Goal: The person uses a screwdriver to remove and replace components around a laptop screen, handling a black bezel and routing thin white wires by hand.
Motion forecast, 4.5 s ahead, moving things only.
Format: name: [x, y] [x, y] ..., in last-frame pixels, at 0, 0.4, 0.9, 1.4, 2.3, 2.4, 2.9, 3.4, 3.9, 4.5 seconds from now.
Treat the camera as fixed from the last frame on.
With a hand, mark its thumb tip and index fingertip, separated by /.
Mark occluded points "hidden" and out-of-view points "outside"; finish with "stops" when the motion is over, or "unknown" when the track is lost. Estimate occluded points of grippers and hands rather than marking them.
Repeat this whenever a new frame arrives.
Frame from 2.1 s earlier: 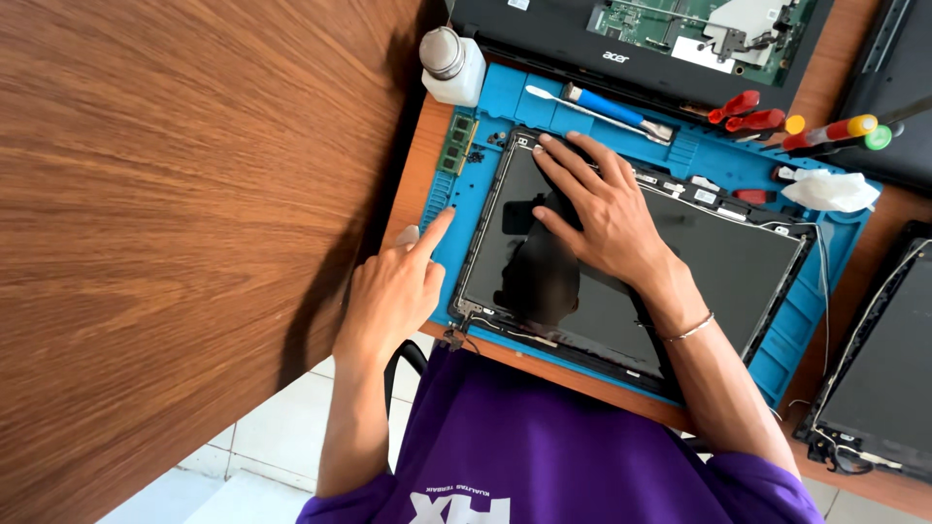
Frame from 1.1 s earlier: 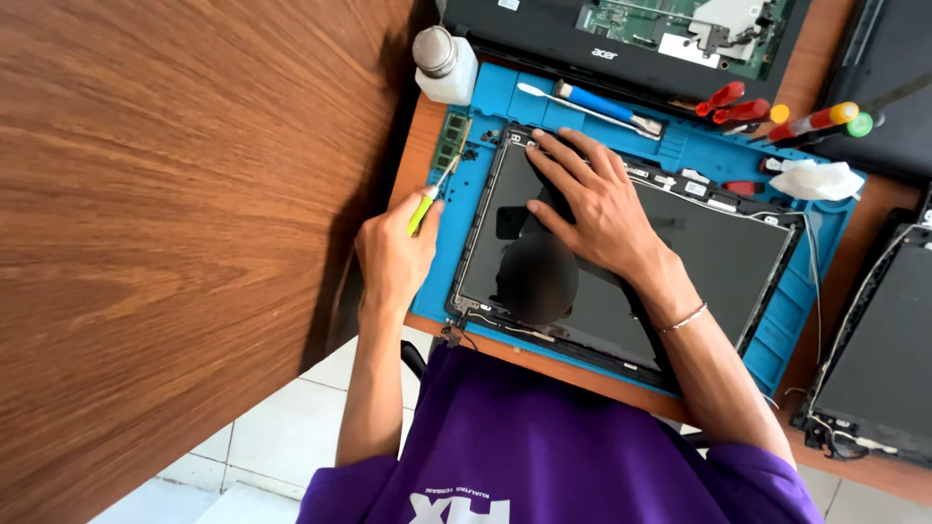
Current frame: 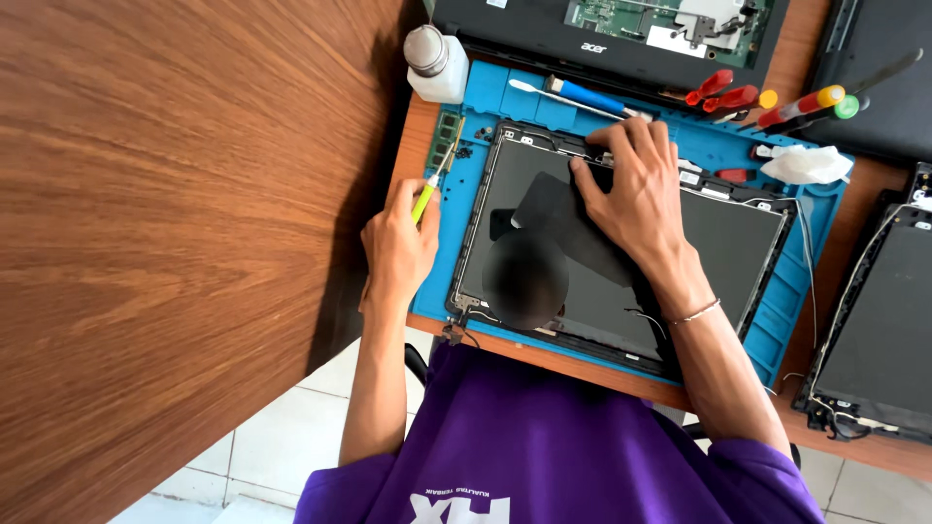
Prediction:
right hand: [576, 164]/[594, 140] [570, 168]/[600, 143] [569, 169]/[604, 147] [569, 173]/[606, 149] [480, 191]/[475, 174] [478, 189]/[477, 176] [461, 189]/[465, 182] [453, 203]/[457, 190] [473, 205]/[464, 189] [463, 193]/[463, 182]

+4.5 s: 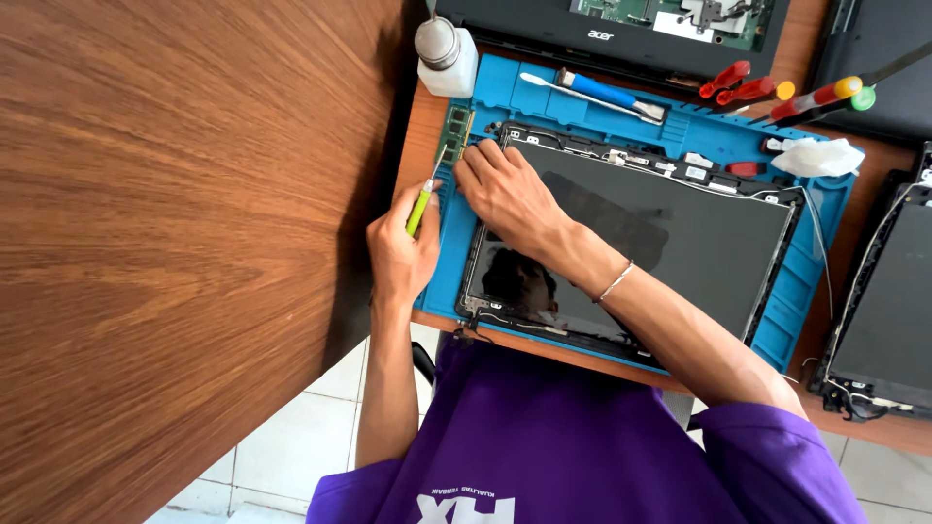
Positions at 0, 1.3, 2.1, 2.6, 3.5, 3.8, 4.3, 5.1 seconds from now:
yellow-green screwdriver: [427, 189] [449, 210] [447, 232] [445, 237] [444, 237] [444, 236] [449, 230] [449, 226]
laptop screen assembly: [626, 250] [625, 257] [622, 268] [617, 269] stops
left hand: [431, 195]/[431, 180] [460, 216]/[466, 228] [461, 233]/[466, 248] [460, 238]/[467, 253] [458, 238]/[466, 252] [459, 237]/[468, 252] [464, 233]/[471, 245] [466, 232]/[478, 239]
right hand: [469, 189]/[470, 177] [657, 143]/[665, 141] [636, 164]/[644, 159] [620, 181]/[625, 175] [587, 139]/[588, 135] [608, 140]/[609, 133] [792, 216]/[789, 201] [780, 264]/[816, 220]

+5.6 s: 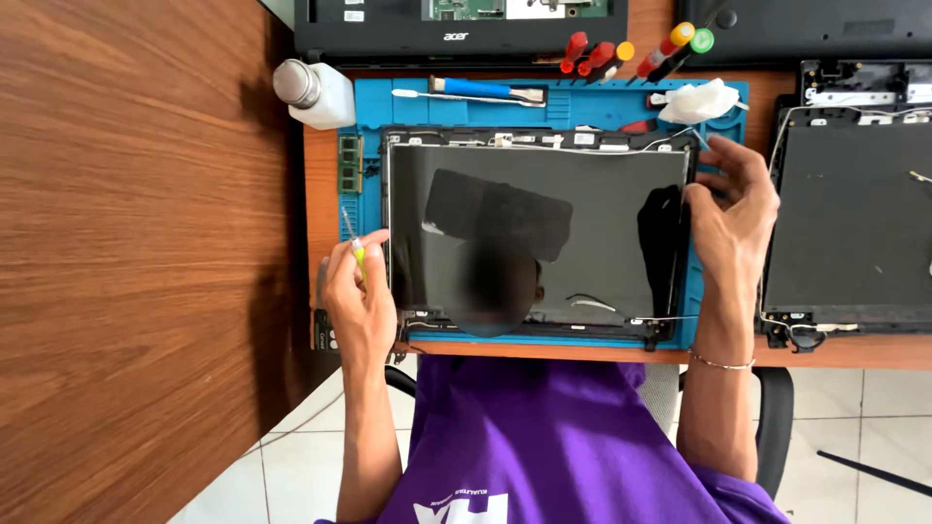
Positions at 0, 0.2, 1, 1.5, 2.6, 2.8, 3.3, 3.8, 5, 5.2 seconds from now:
yellow-green screwdriver: [357, 247] [356, 245] [332, 284] [375, 351] [363, 360] [365, 359] [378, 332] [318, 202] [301, 21] outside
long metal hinge bracket: [389, 226] [389, 226] [389, 226] [389, 226] [386, 240] [386, 239] [396, 224] [419, 228] [499, 17] outside
left hand: [373, 245]/[387, 237] [370, 242]/[384, 234] [344, 278]/[357, 270] [417, 361]/[394, 333] [399, 363]/[383, 355] [404, 364]/[384, 354] [412, 322]/[403, 317] [359, 185]/[365, 175] [338, 13]/[333, 12] outside
right hand: [693, 191]/[712, 141] [692, 189]/[713, 140] [557, 232]/[562, 193] [437, 333]/[422, 305] [400, 316]/[393, 296] [400, 318]/[389, 294] [432, 296]/[424, 282] [495, 281]/[482, 268] [652, 17]/outside outside

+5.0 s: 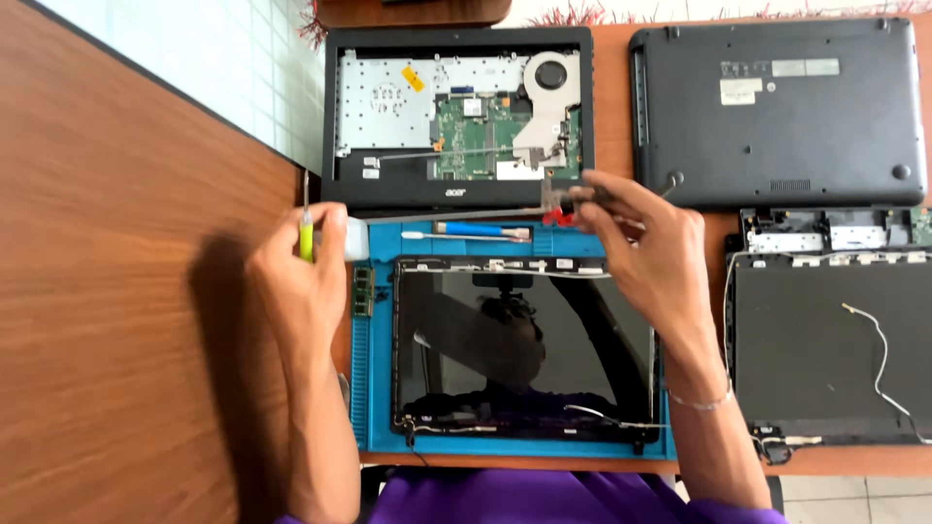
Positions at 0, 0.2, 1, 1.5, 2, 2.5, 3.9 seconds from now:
yellow-green screwdriver: [306, 221] [327, 152] [351, 142] [351, 164] [373, 326] [371, 382] [403, 363]
long metal hinge bracket: [466, 214] [468, 164] [461, 164] [438, 177] stops
left hand: [336, 214]/[332, 209] [342, 155]/[332, 160] [365, 151]/[350, 161] [363, 168]/[349, 182] [390, 317]/[385, 314] [386, 374]/[378, 351] [447, 369]/[405, 344]
right hand: [589, 213]/[589, 176] [579, 160]/[578, 133] [555, 153]/[560, 128] [581, 166]/[576, 137] [635, 315]/[638, 288] [638, 363]/[652, 323] [615, 418]/[626, 382]

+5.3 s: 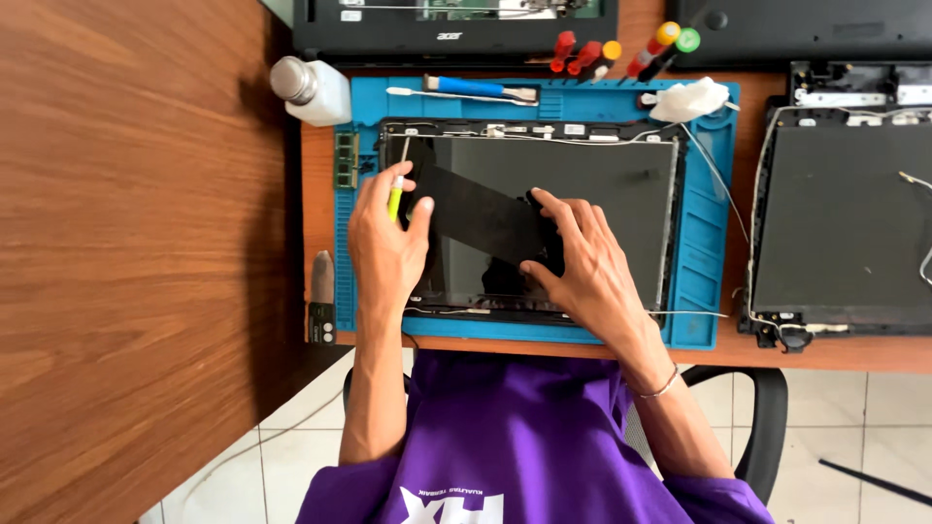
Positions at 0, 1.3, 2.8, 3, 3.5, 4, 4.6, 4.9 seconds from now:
yellow-green screwdriver: [399, 182] [452, 105] [354, 178] [349, 216] [340, 234] [342, 239] [361, 271] [358, 270]
black plastic sheet: [475, 215] [554, 110] [569, 95] stops
left hand: [423, 203]/[406, 167] [473, 114]/[463, 101] [368, 175]/[374, 173] [358, 208]/[363, 199] [351, 230]/[362, 214] [353, 233]/[365, 216] [368, 270]/[353, 268] [366, 265]/[351, 272]
right hand: [527, 269]/[540, 190] [635, 120]/[642, 105] [665, 200]/[679, 161] [658, 234]/[683, 197] [680, 244]/[702, 207] [682, 245]/[704, 211] [489, 334]/[482, 311] [443, 329]/[435, 311]

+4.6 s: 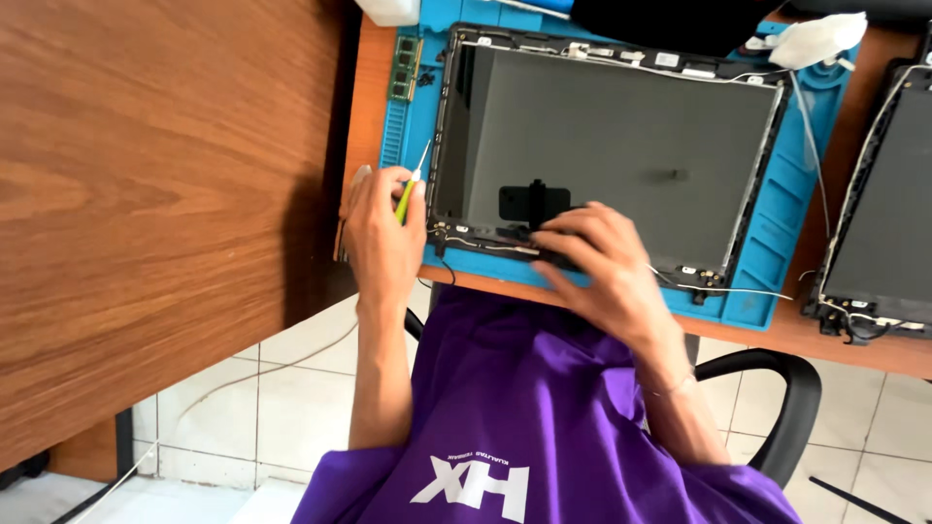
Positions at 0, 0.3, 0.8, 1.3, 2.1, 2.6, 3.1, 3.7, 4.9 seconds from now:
thin white wire with black sleeve: [453, 240] [453, 240] [453, 239] [456, 237] [457, 244] [472, 237] stops
left hand: [420, 182]/[405, 176] [419, 175]/[404, 179] [446, 256]/[429, 251] [440, 259]/[432, 261] [444, 254]/[442, 248] [434, 252]/[436, 239] [429, 250]/[430, 238] [430, 249]/[432, 238] [439, 229]/[429, 220]
right hand: [541, 265]/[542, 235] [488, 257]/[486, 235] [492, 257]/[492, 237] [488, 254]/[488, 233] [455, 243]/[456, 229] stops

